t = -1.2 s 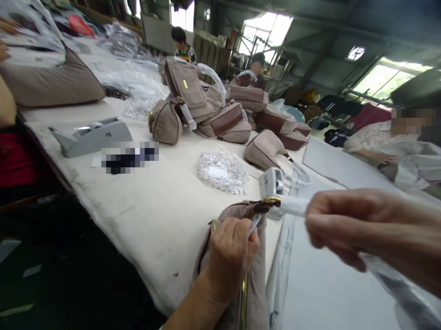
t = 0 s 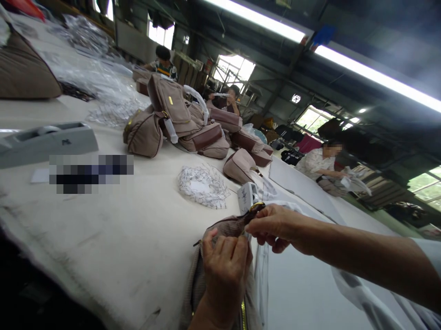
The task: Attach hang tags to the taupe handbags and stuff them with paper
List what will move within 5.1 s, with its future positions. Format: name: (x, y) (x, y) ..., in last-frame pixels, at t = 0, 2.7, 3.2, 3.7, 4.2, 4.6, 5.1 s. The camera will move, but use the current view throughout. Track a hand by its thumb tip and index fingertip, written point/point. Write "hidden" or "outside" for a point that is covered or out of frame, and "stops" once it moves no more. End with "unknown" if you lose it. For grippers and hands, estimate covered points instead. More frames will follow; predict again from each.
taupe corduroy handbag: (224, 275) (225, 278) (236, 277) (246, 272) (233, 235) (234, 231) (237, 241)
small white paper piece: (245, 234) (242, 267) (246, 271) hidden hidden hidden hidden
left hand: (243, 240)/(248, 240) (241, 264)/(242, 264) (233, 258)/(238, 263) (225, 238)/(227, 243) (208, 224)/(213, 225) (215, 221)/(214, 221) (226, 208)/(223, 205)
right hand: (249, 231)/(255, 236) (252, 257)/(239, 256) (251, 251)/(250, 264) unknown

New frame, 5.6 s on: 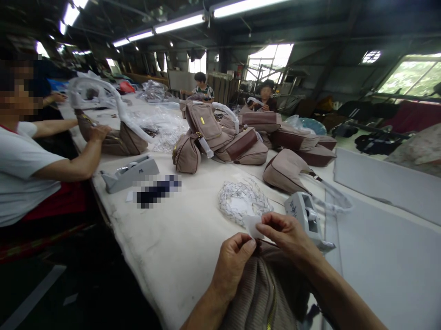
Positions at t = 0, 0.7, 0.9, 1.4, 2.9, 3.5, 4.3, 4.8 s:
taupe corduroy handbag: (267, 293) (256, 294) (254, 295) (250, 298) (248, 304) (245, 301) (252, 306) (249, 309)
small white paper piece: (254, 225) (250, 223) (248, 233) (241, 238) (240, 236) (235, 236) (237, 249) (234, 246)
left hand: (253, 242)/(257, 245) (252, 244)/(241, 246) (239, 238)/(236, 233) (244, 243)/(246, 242) (244, 239)/(244, 239) (237, 243)/(239, 242) (238, 249)/(245, 252) (240, 248)/(239, 252)
right hand: (256, 225)/(261, 231) (250, 222)/(260, 229) (247, 234)/(256, 238) (250, 241)/(250, 244) (246, 242)/(252, 249) (243, 243)/(244, 250) (242, 248)/(243, 253) (244, 249)/(245, 252)

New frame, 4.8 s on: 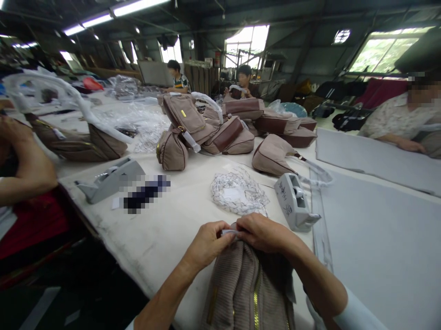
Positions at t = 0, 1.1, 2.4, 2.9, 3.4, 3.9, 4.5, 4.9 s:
taupe corduroy handbag: (249, 286) (263, 264) (263, 279) (259, 283) (259, 285) (257, 296) (259, 305) (265, 305)
small white paper piece: (229, 233) (238, 234) (249, 239) (241, 237) (246, 239) (249, 242) (255, 243) (251, 242)
left hand: (235, 233)/(235, 238) (247, 232)/(239, 242) (244, 241)/(246, 245) (241, 243)/(245, 240) (242, 241)/(244, 246) (246, 241)/(244, 244) (260, 251)/(255, 248) (264, 248)/(256, 251)
right hand: (239, 234)/(241, 237) (313, 205)/(313, 209) (252, 224)/(261, 231) (249, 237)/(255, 242) unknown

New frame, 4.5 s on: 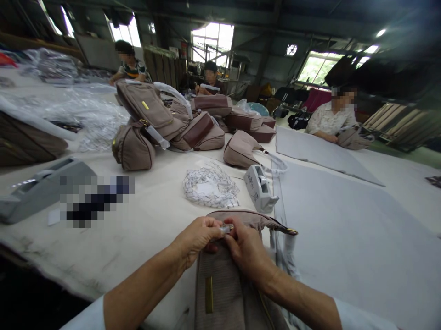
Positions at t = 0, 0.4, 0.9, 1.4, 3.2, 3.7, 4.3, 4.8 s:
taupe corduroy handbag: (231, 280) (234, 278) (237, 272) (233, 273) hidden (129, 80) (165, 85) (165, 85)
small white paper piece: (226, 228) (223, 229) (223, 234) (208, 233) hidden hidden hidden hidden
left hand: (230, 233)/(226, 232) (233, 230)/(227, 235) (219, 241)/(225, 235) (219, 231)/(213, 239) unknown
right hand: (227, 237)/(223, 225) (228, 229)/(225, 230) (231, 241)/(217, 225) (216, 235)/(213, 235) unknown

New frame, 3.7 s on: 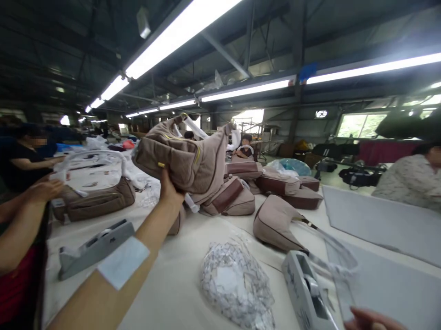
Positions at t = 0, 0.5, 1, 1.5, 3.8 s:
taupe corduroy handbag: (183, 160) (206, 159) (206, 159) (206, 159) hidden
taupe corduroy handbag: (279, 225) (279, 225) (271, 229) (249, 263) outside
left hand: (172, 165)/(183, 165) (249, 226)/(242, 218) (262, 203)/(258, 198) (190, 183)/(195, 200) outside

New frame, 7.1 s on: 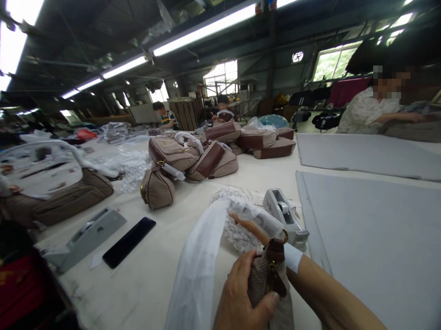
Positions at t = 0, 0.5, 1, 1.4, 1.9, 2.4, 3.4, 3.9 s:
taupe corduroy handbag: (265, 293) (265, 305) outside outside outside outside outside outside
small white paper piece: hidden hidden (263, 320) (263, 329) (256, 317) (267, 279) (268, 273) (260, 268)
left hand: (271, 298)/(257, 252) (249, 272)/(245, 253) (266, 316)/(269, 316) (264, 325)/outside (258, 311)/(266, 313) (268, 270)/(273, 271) (271, 266)/(271, 267) (273, 267)/(270, 259)

